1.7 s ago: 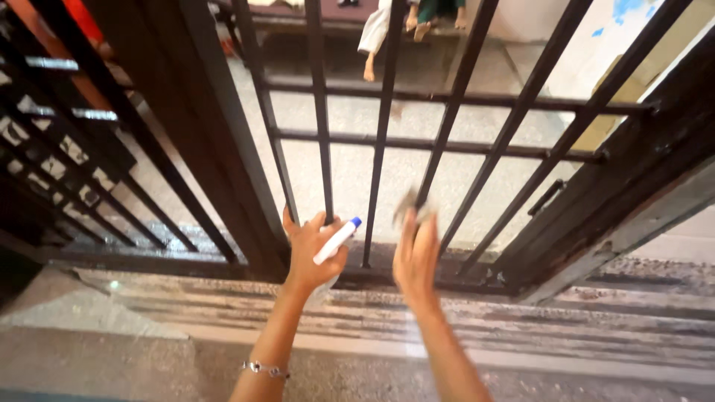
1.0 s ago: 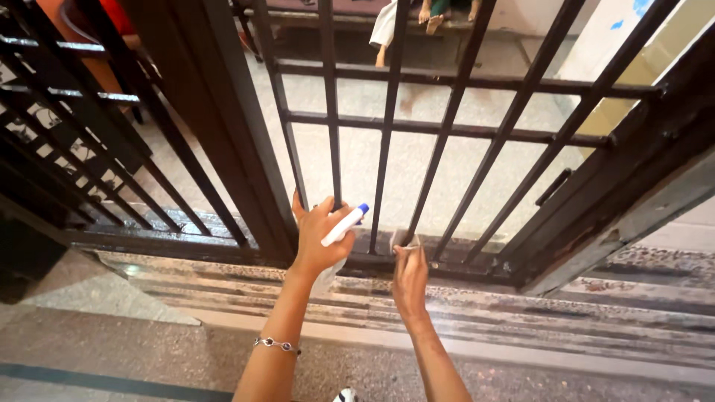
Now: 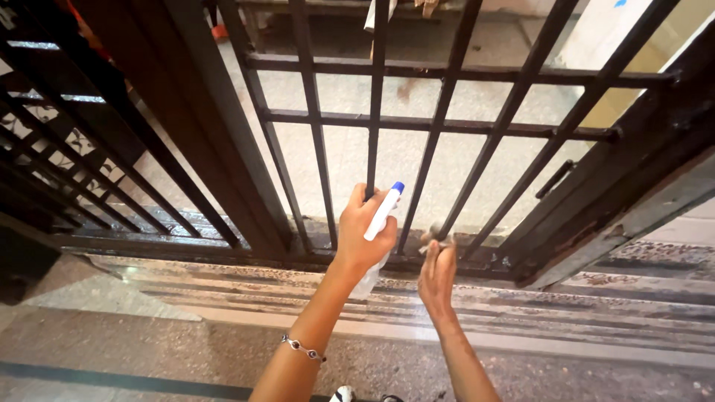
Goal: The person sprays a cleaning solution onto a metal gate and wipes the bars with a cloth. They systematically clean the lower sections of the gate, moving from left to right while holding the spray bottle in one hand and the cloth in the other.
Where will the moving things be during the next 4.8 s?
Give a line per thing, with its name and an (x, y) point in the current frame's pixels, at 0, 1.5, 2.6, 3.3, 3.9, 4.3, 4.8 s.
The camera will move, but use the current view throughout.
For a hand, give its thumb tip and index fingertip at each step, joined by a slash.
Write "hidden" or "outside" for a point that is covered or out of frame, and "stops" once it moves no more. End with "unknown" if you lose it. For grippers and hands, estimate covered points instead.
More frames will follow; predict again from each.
small grey cleaning cloth: (436, 238) (523, 169) (468, 243) (551, 188) (623, 238) (535, 243) outside
dark brown barred metal gate door: (437, 125) (423, 127) stops
right hand: (433, 240)/(433, 233) (533, 185)/(533, 170) (463, 240)/(461, 237) (539, 201)/(562, 189) (614, 249)/(634, 238) (527, 261)/(525, 234) (634, 149)/(663, 113)

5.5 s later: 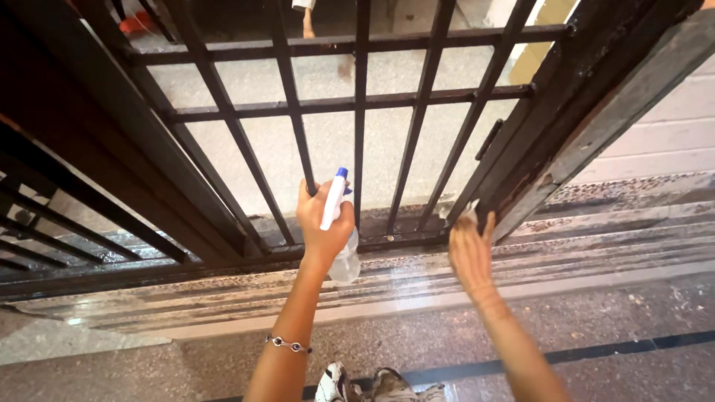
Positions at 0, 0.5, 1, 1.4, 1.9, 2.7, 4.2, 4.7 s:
small grey cleaning cloth: (465, 213) (501, 222) (452, 224) (456, 234) (457, 242) (441, 231) (404, 234) (400, 229)
right hand: (458, 239)/(458, 221) (491, 232)/(499, 221) (446, 251)/(450, 209) (444, 258)/(457, 222) (452, 252)/(457, 237) (433, 262)/(430, 224) (387, 271)/(403, 228) (400, 250)/(393, 222)

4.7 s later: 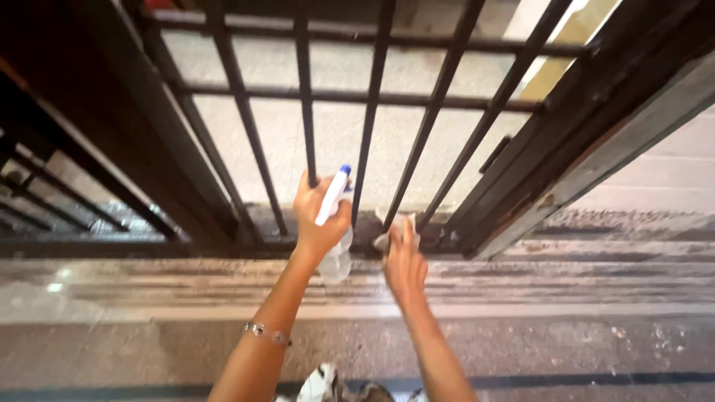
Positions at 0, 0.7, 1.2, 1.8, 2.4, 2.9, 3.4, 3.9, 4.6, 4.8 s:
clear spray bottle with white and blue nozzle: (333, 220) (336, 217) (339, 217) (341, 219) (340, 217) (338, 217) (337, 223) (232, 250) (220, 242) (221, 245)
small grey cleaning cloth: (397, 230) (401, 232) (377, 229) (381, 229) (380, 229) (380, 229) (378, 230) (335, 232) (323, 228) (326, 241)
dark brown barred metal gate door: (372, 98) (380, 95) (390, 99) (392, 98) (392, 94) (389, 101) (401, 105) (382, 109) (386, 112) (386, 116)
left hand: (339, 198)/(345, 177) (345, 193)/(351, 174) (349, 200)/(354, 181) (349, 200)/(355, 179) (348, 198)/(353, 177) (346, 198)/(352, 179) (348, 202)/(356, 179) (242, 232)/(246, 213) (233, 232)/(246, 216) (233, 228)/(245, 215)
right hand: (395, 250)/(390, 222) (402, 262)/(400, 230) (375, 260)/(368, 227) (368, 245)/(368, 222) (370, 242)/(371, 215) (377, 255)/(370, 225) (373, 257)/(373, 232) (329, 263)/(330, 227) (314, 242)/(318, 213) (325, 269)/(320, 233)

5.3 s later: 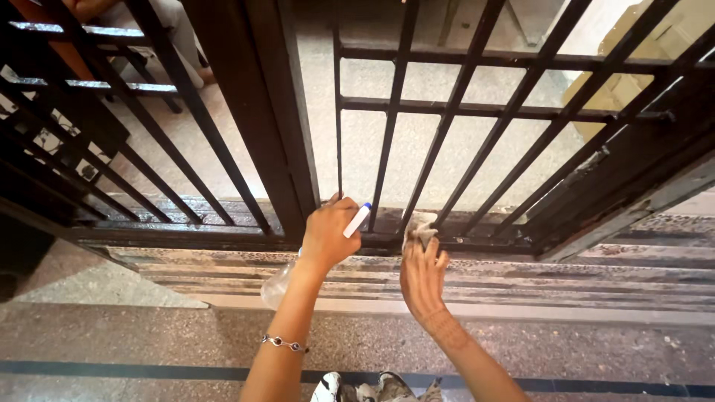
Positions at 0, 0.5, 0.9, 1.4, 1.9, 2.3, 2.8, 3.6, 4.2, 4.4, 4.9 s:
clear spray bottle with white and blue nozzle: (335, 240) (314, 237) (292, 237) (285, 244) (282, 242) (280, 242) (280, 243) (285, 241) (289, 240) (292, 228) (296, 222)
small grey cleaning cloth: (421, 228) (420, 223) (420, 219) (374, 232) (371, 232) (382, 225) (381, 222) (346, 228) (352, 217) (348, 221) (362, 249)
left hand: (350, 225)/(358, 218) (319, 218)/(323, 194) (312, 203)/(318, 189) (305, 202)/(317, 189) (301, 201)/(314, 188) (300, 201)/(313, 190) (298, 204)/(310, 191) (303, 203)/(314, 190) (305, 203)/(317, 190) (309, 202)/(316, 195) (319, 205)/(325, 195)
right hand: (410, 257)/(414, 231) (410, 239)/(414, 220) (412, 240)/(408, 217) (379, 249)/(371, 229) (374, 250)/(374, 219) (378, 240)/(379, 224) (373, 242)/(374, 218) (361, 259)/(349, 231) (348, 236)/(346, 212) (348, 249)/(341, 223) (364, 260)/(355, 247)

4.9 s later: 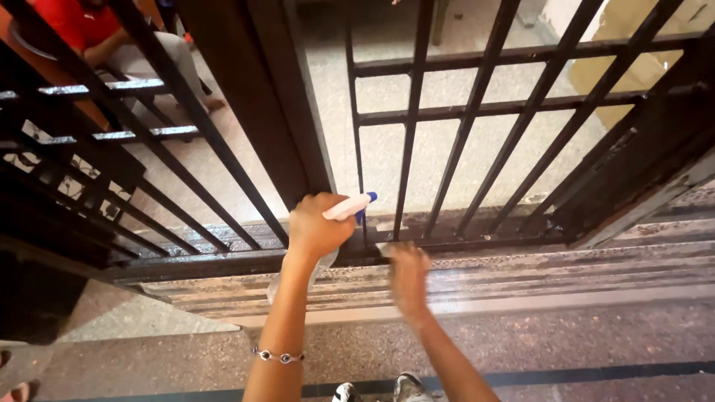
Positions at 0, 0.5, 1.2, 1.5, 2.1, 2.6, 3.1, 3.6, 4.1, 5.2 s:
clear spray bottle with white and blue nozzle: (330, 230) (331, 226) (347, 220) (361, 227) (420, 222) (432, 212) (430, 213) (429, 212) (429, 212) (396, 225)
small grey cleaning cloth: (393, 249) (385, 220) (421, 217) (426, 218) (458, 208) (469, 206) (517, 220) (526, 204) (539, 216) (499, 214)
dark brown barred metal gate door: (532, 105) (532, 105) (532, 105) (532, 105) (543, 89) (530, 86) (515, 84) (513, 80) (517, 82) (534, 93)
left hand: (350, 211)/(354, 200) (352, 210)/(355, 198) (364, 206)/(366, 195) (372, 208)/(378, 192) (425, 209)/(433, 191) (435, 203)/(437, 180) (431, 194)/(429, 176) (429, 197)/(428, 177) (432, 197)/(430, 177) (403, 221)/(409, 197)
right hand: (396, 259)/(386, 247) (384, 248)/(379, 238) (421, 248)/(413, 234) (437, 252)/(423, 231) (452, 244)/(445, 222) (471, 238)/(464, 221) (521, 241)/(508, 222) (520, 230)/(519, 216) (535, 232)/(526, 216) (500, 247)/(489, 222)

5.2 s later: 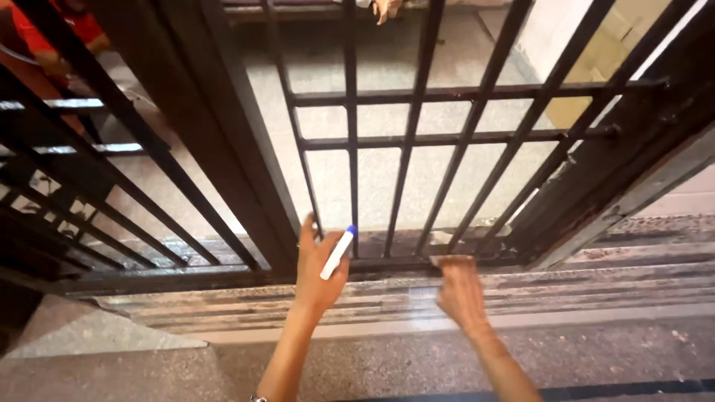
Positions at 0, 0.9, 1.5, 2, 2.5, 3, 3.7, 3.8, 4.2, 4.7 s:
clear spray bottle with white and blue nozzle: (333, 259) (305, 260) (296, 259) (293, 264) (290, 260) (292, 261) (295, 258) (295, 257) (296, 253) (298, 259)
small grey cleaning cloth: (447, 248) (376, 256) (377, 246) (354, 251) (332, 254) (331, 254) (333, 255) (333, 256) (334, 257) (353, 251)
dark brown barred metal gate door: (465, 138) (460, 147) (454, 145) (454, 155) (453, 151) (452, 151) stops
left hand: (340, 255)/(347, 232) (315, 249)/(326, 235) (307, 249)/(315, 234) (306, 251)/(314, 237) (306, 249)/(312, 234) (305, 250)/(311, 235) (307, 248)/(314, 233) stops
right hand: (448, 281)/(437, 255) (382, 288)/(375, 273) (375, 279)/(371, 260) (343, 276)/(346, 255) (321, 281)/(319, 280) (316, 276)/(312, 261) (330, 293)/(322, 273) (327, 288)/(320, 273) (324, 277)/(317, 266) (343, 280)/(339, 265)

